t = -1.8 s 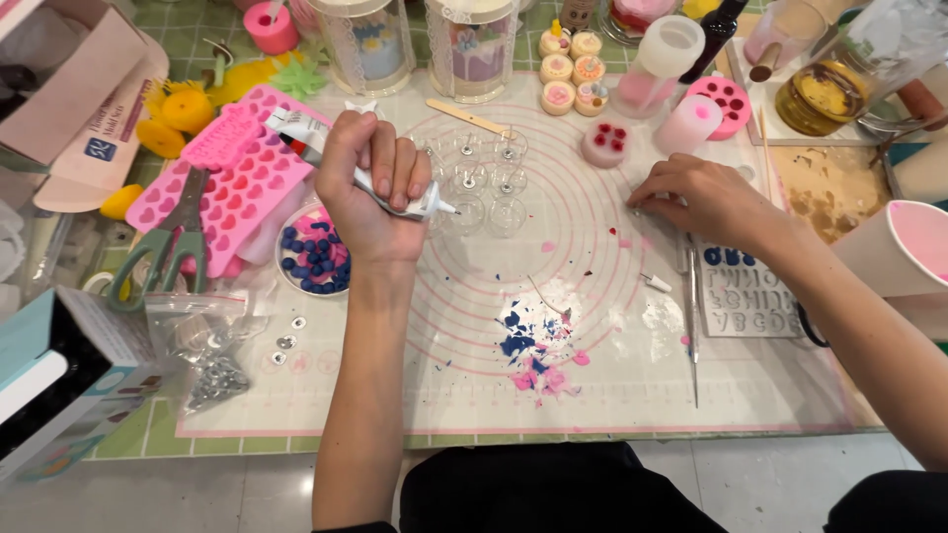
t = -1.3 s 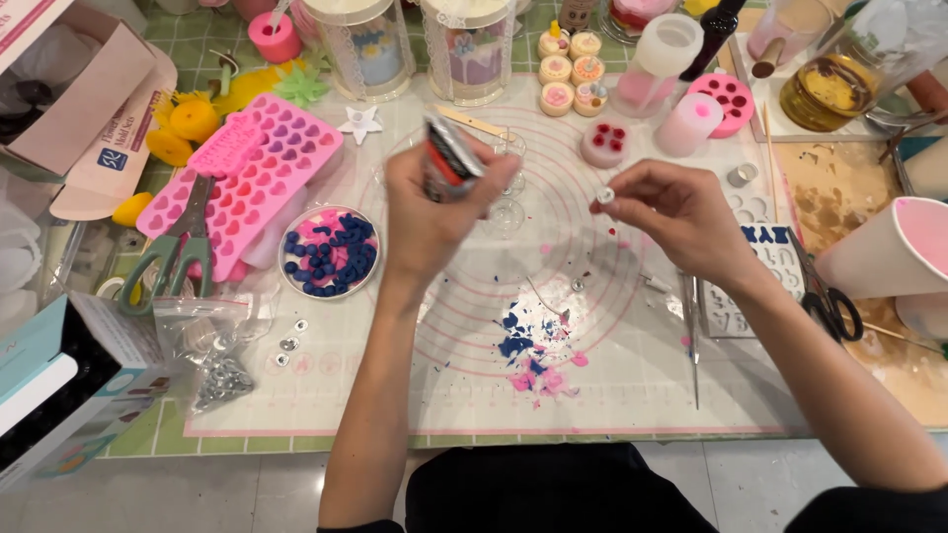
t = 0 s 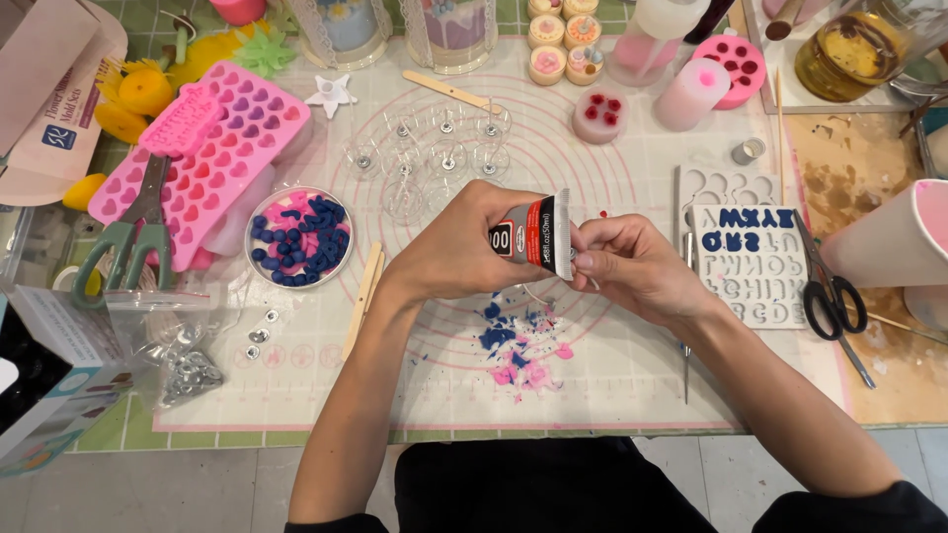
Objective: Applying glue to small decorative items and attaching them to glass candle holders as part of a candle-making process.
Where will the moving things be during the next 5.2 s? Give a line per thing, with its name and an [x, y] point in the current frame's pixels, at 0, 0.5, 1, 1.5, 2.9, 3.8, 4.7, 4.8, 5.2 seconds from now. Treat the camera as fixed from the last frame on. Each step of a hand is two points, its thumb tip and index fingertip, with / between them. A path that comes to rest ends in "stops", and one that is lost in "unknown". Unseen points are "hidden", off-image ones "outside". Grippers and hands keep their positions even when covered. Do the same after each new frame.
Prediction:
glue tube: [529, 237] [367, 169] [449, 195] [449, 194] [334, 166] [325, 171] stops
candle wick with metal tab: [561, 256] [543, 258] [522, 274] [531, 268] [534, 217] hidden hidden hidden hidden
left hand: [554, 279]/[569, 248] [387, 131]/[380, 175] [490, 165]/[457, 202] [496, 170]/[459, 206] [350, 117]/[338, 167] [331, 119]/[325, 167] stops
right hand: [586, 260]/[575, 261] [555, 258]/[544, 268] [538, 272]/[525, 279] [544, 270]/[530, 277] [548, 219]/[546, 207] [492, 211]/[490, 209] stops

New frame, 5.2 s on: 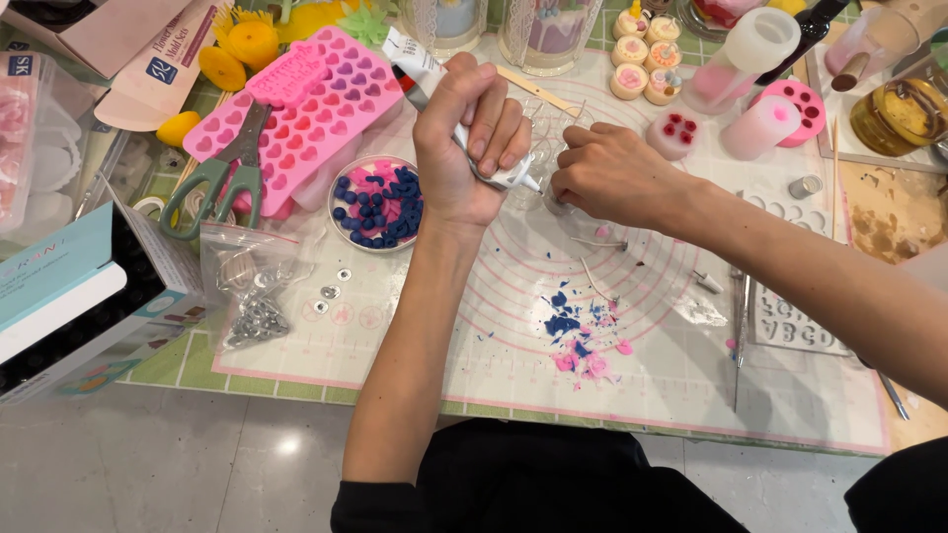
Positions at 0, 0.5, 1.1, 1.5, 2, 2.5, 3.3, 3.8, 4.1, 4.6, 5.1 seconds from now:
glue tube: [456, 118] [451, 121] [457, 122] [463, 120] [521, 153] [547, 154] [562, 158] [568, 159] [566, 159] [509, 138] [422, 123]
candle wick with metal tab: [610, 244] [610, 244] [618, 244] [625, 248] [605, 242] [583, 247] [582, 255] [591, 249] [591, 249] [603, 240] [526, 191]
left hand: [480, 67]/[456, 115] [470, 67]/[450, 114] [479, 73]/[457, 118] [489, 75]/[464, 118] [565, 114]/[526, 147] [594, 129]/[552, 159] [610, 139]/[568, 165] [616, 148]/[573, 174] [614, 147]/[575, 169] [560, 113]/[523, 141] [439, 71]/[422, 112]
right hand: [566, 198]/[571, 197] [576, 195]/[582, 182] [671, 257]/[638, 253] [658, 267]/[632, 254] [623, 255]/[609, 243] [599, 249]/[588, 250] [595, 258]/[584, 262] [602, 253]/[588, 257] [605, 253]/[589, 259] [620, 249]/[609, 243] [537, 193]/[539, 188]

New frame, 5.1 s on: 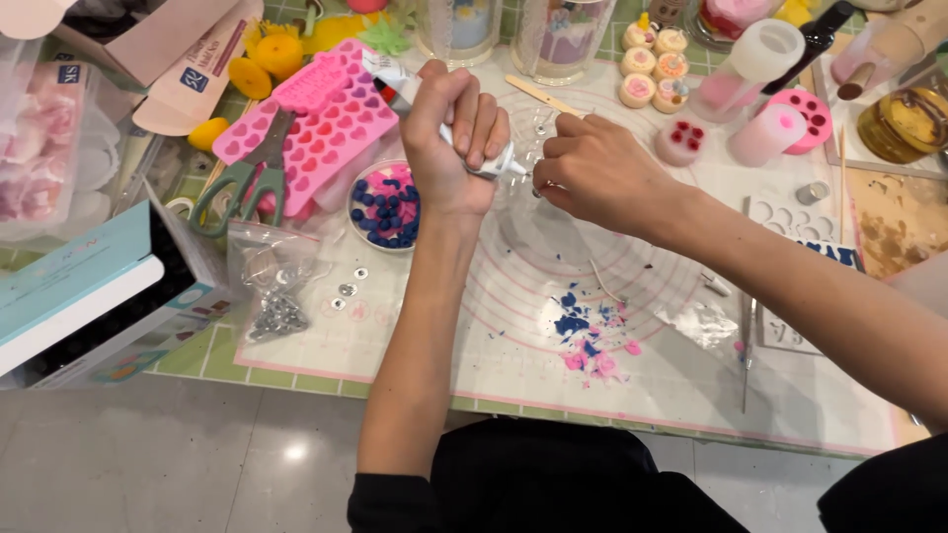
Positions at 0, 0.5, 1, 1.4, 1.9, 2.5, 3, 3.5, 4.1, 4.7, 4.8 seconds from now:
glue tube: [440, 121] [436, 119] [433, 120] [431, 120] [429, 120] [431, 119] [432, 118] [427, 122] [443, 119] [460, 114] [459, 116]
candle wick with metal tab: [604, 287] [604, 287] [604, 287] [604, 287] [604, 287] [604, 287] [604, 287] [604, 287] [614, 295] [644, 298] [643, 306]
left hand: [458, 72]/[440, 111] [450, 71]/[433, 113] [447, 71]/[431, 114] [445, 72]/[429, 114] [444, 70]/[429, 115] [444, 71]/[429, 114] [443, 70]/[428, 114] [445, 69]/[431, 114] [463, 71]/[445, 114] [487, 71]/[462, 112] [486, 71]/[462, 113]
right hand: [548, 192]/[550, 187] [534, 192]/[548, 184] [531, 195]/[546, 186] [530, 195]/[546, 187] [529, 197]/[545, 186] [529, 192]/[550, 184] [532, 197]/[548, 185] [609, 264]/[591, 258] [665, 304]/[623, 304] [657, 295]/[652, 282] [658, 296]/[666, 287]

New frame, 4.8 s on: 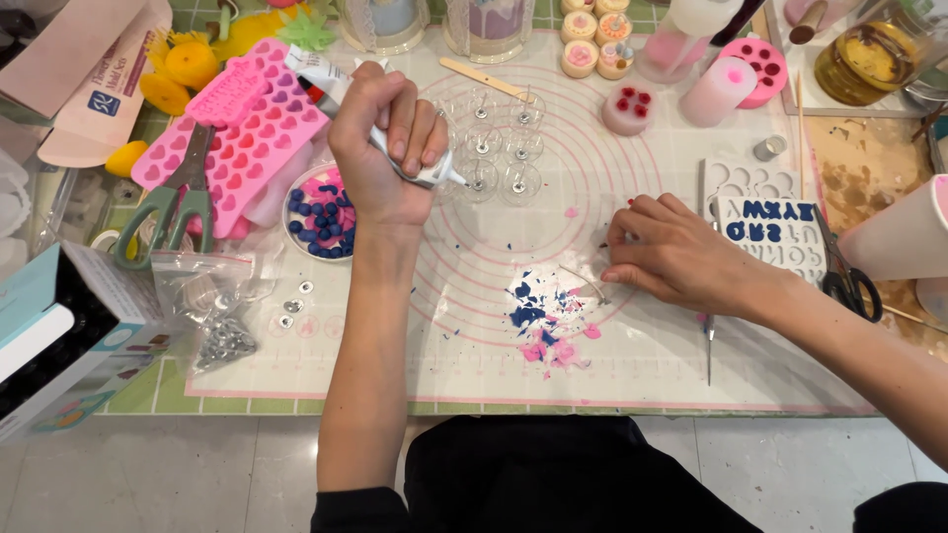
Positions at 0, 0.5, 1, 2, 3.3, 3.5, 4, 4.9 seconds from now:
glue tube: [370, 126] [368, 123] [373, 123] [572, 179] [495, 148] [498, 147] [499, 146] [350, 109]
candle wick with metal tab: [592, 290] [592, 290] [596, 296] [609, 200] [553, 237] [554, 239] [562, 233] [567, 220]
left hand: [389, 75]/[373, 121] [386, 72]/[369, 117] [394, 74]/[375, 118] [611, 221]/[617, 189] [535, 113]/[504, 154] [542, 116]/[505, 157] [546, 118]/[507, 156] [382, 66]/[365, 108]
right hand: [609, 282]/[617, 271] [637, 276]/[630, 266] [615, 312]/[600, 303] [618, 207]/[590, 184] [566, 239]/[555, 246] [564, 241]/[552, 249] [571, 237]/[557, 246] [580, 230]/[572, 221]

